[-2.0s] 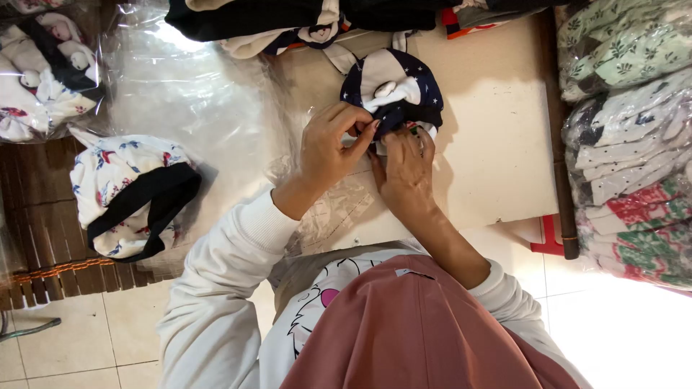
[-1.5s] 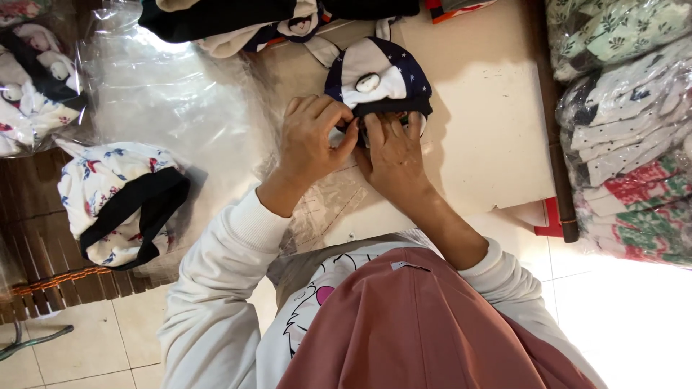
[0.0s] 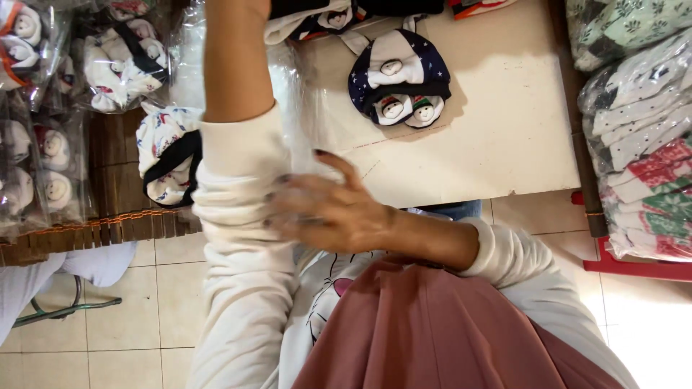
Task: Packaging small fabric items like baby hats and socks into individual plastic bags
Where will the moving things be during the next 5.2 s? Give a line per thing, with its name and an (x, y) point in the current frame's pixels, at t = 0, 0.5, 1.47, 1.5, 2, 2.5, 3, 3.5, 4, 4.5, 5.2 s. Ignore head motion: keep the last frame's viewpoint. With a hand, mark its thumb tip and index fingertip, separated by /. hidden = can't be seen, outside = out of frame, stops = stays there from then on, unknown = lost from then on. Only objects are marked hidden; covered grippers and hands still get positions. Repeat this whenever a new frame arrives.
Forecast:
navy star baby hat with booties: (398, 71) (398, 71) (398, 71) (398, 71) (398, 71) (398, 71) (399, 75) (390, 82) (395, 72) (420, 68) (409, 66)
clear plastic bag: hidden hidden hidden hidden hidden hidden hidden hidden (262, 139) (366, 120) (364, 108)
right hand: (288, 223)/(279, 217) (308, 219)/(307, 217) (311, 202)/(306, 198) (311, 210)/(304, 207) unknown

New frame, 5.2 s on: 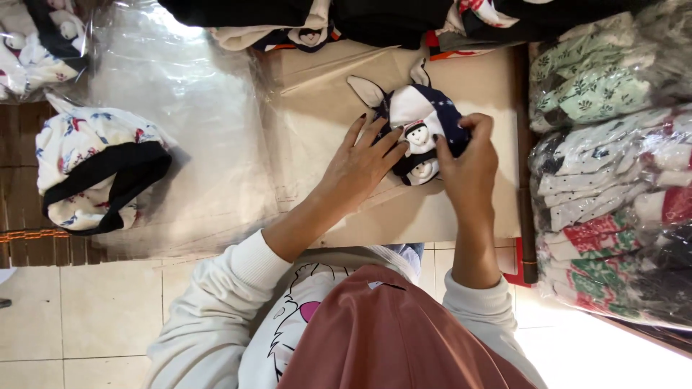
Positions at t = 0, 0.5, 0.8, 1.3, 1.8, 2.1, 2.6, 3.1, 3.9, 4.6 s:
navy star baby hat with booties: (424, 128) (445, 118) (521, 143) (525, 211) (448, 207) (445, 203) (425, 194) (392, 171) (399, 175) (444, 175)
clear plastic bag: (341, 130) (352, 127) (367, 138) (364, 129) (372, 133) (369, 132) (366, 131) (359, 128) (380, 136) (407, 152)
left hand: (375, 168)/(403, 145) (391, 196)/(393, 150) (368, 197)/(370, 179) (377, 174)/(370, 157) (359, 181)/(372, 144) (366, 184)/(378, 168) (385, 191)/(396, 162) (354, 196)/(370, 167) (351, 221)/(347, 184) (356, 143)/(360, 135)
right hand: (435, 139)/(461, 117) (445, 155)/(454, 137) (503, 177)/(519, 167) (525, 255)/(537, 236) (438, 240)/(444, 218) (440, 226)/(445, 207) (420, 213)/(435, 198) (385, 230)/(393, 189) (413, 219)/(430, 190) (467, 145)/(466, 145)

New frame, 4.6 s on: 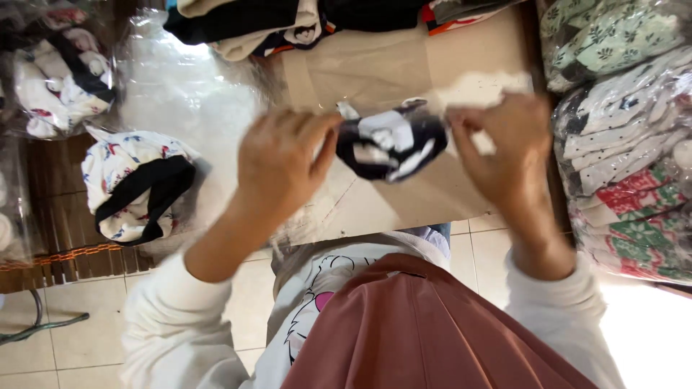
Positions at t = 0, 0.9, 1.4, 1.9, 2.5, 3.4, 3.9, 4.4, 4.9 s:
navy star baby hat with booties: (390, 144) (368, 116) (376, 110) (376, 85) (369, 120) stops
clear plastic bag: (390, 132) (374, 136) (381, 132) (377, 94) (371, 124) (371, 119) stops
left hand: (335, 131)/(337, 121) (333, 180)/(328, 176) (326, 177)/(329, 170) (305, 139)/(311, 134) (363, 187)/(348, 137) (366, 124)/(354, 81) (367, 122)/(354, 79) (364, 121)/(353, 80) (359, 115)/(348, 73)
right hand: (451, 114)/(450, 114) (446, 158)/(442, 157) (457, 149)/(456, 146) (463, 126)/(465, 119) (395, 170)/(402, 123) (372, 125)/(380, 79) (373, 121)/(381, 77) (370, 121)/(379, 78) (372, 129)/(384, 73)

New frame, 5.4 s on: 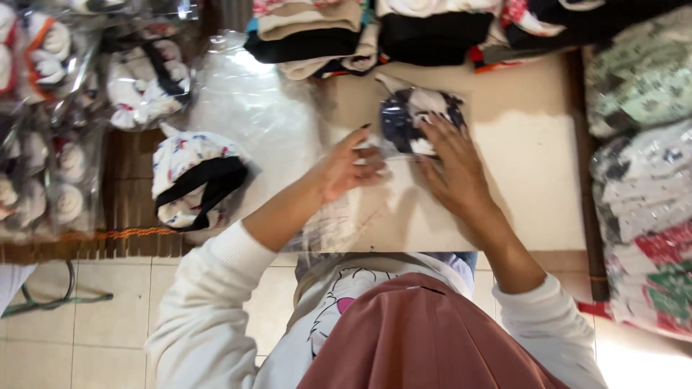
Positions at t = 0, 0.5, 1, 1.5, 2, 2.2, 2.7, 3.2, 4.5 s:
navy star baby hat with booties: (421, 120) (356, 130) (119, 85) (109, 71) (135, 73) stops
clear plastic bag: (421, 122) (354, 133) (120, 89) (108, 75) (136, 75) stops
clear plastic bag: hidden hidden hidden hidden (255, 152) (259, 153) (318, 163) (403, 155) (392, 149)
left hand: (367, 127)/(371, 133) (312, 146)/(314, 135) (94, 105)/(113, 101) (60, 64)/(76, 72) (295, 187)/(273, 151) (307, 185)/(288, 157) (360, 199)/(355, 164) (395, 214)/(393, 176) (405, 223)/(400, 193)
right hand: (417, 161)/(417, 127) (438, 205)/(464, 159) (432, 194)/(442, 173) (438, 192)/(444, 177) (411, 197)/(415, 181) (379, 202)/(377, 189) (398, 200)/(399, 162) (463, 184)/(479, 151) (462, 174)/(467, 158)

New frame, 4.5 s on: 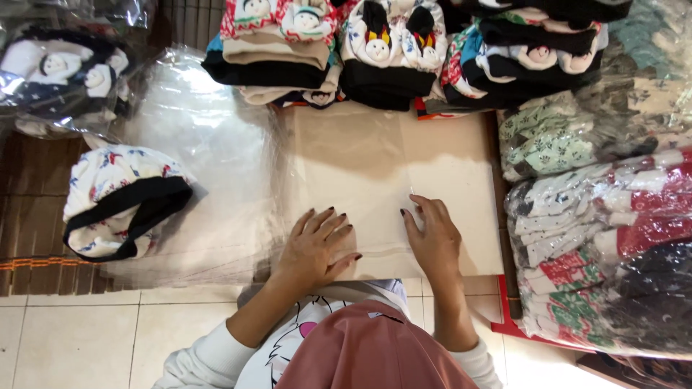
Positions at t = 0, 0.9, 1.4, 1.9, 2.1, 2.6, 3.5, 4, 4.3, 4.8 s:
white floral baby hat with ears: (391, 65) (395, 50) (467, 75) (363, 208) (358, 204) (365, 201) (368, 195) (374, 194) stops
white floral bootie with bunny face: (423, 43) hidden hidden (391, 187) (385, 189) (442, 177) (394, 219) (410, 221) (417, 219) (423, 221)
white floral bootie with bunny face: (372, 39) hidden hidden (350, 200) (344, 197) (348, 184) (348, 184) (348, 184) (348, 184) (342, 196)
left hand: (356, 258)/(352, 229) (349, 251)/(355, 235) (349, 250)/(353, 228) (330, 243)/(333, 216) (342, 246)/(345, 224) (350, 255)/(355, 231) (368, 197)/(366, 198) (376, 212)/(374, 209) (373, 229)/(374, 212) (345, 251)/(324, 225)
right hand: (407, 214)/(411, 199) (413, 62)/(408, 30) (481, 86)/(468, 72) (370, 236)/(372, 203) (378, 219)/(377, 193) (461, 193)/(453, 182) (382, 253)/(381, 243) (397, 225)/(396, 225) (400, 239)/(396, 223) (337, 218)/(341, 199)

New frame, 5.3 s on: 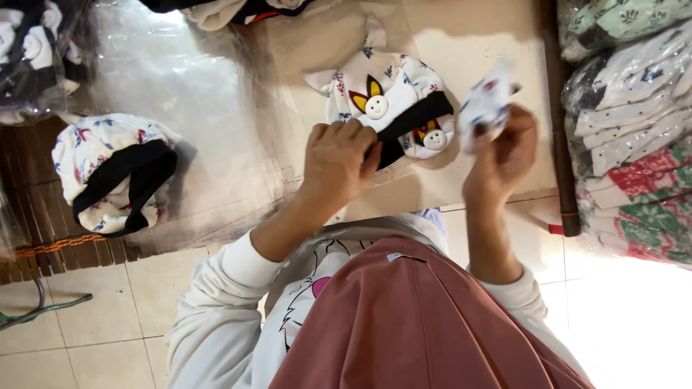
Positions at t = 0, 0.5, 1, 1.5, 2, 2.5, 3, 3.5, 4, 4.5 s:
clear plastic bag: (341, 97) (341, 97) (341, 97) (341, 97) (341, 97) (347, 101) (346, 93) (356, 90) (351, 83) (350, 91)
white floral baby hat with ears: (387, 106) (376, 101) (374, 100) (373, 107) (337, 107) (443, 61) (491, 107) (517, 114) (432, 183) (423, 163)
white floral bootie with bunny face: (429, 137) (429, 137) (429, 137) (406, 146) hidden hidden hidden hidden hidden hidden
white floral bootie with bunny face: (486, 106) (384, 144) (376, 152) (372, 161) hidden hidden hidden hidden hidden hidden
left hand: (381, 149)/(370, 143) (367, 142)/(361, 136) (355, 159)/(354, 147) (343, 152)/(359, 140) (352, 151)/(359, 137) (351, 175)/(346, 138) (355, 145)/(352, 122) (352, 150)/(357, 136) (358, 154)/(341, 100) (349, 153)/(327, 97)
right hand: (474, 126)/(490, 129) (372, 164)/(376, 145) (354, 183)/(362, 164) (405, 117)/(438, 103) (363, 168)/(360, 125) (471, 114)/(481, 89) (514, 146)/(531, 122) (536, 154)/(553, 131) (476, 220)/(484, 191) (462, 191)/(465, 169)

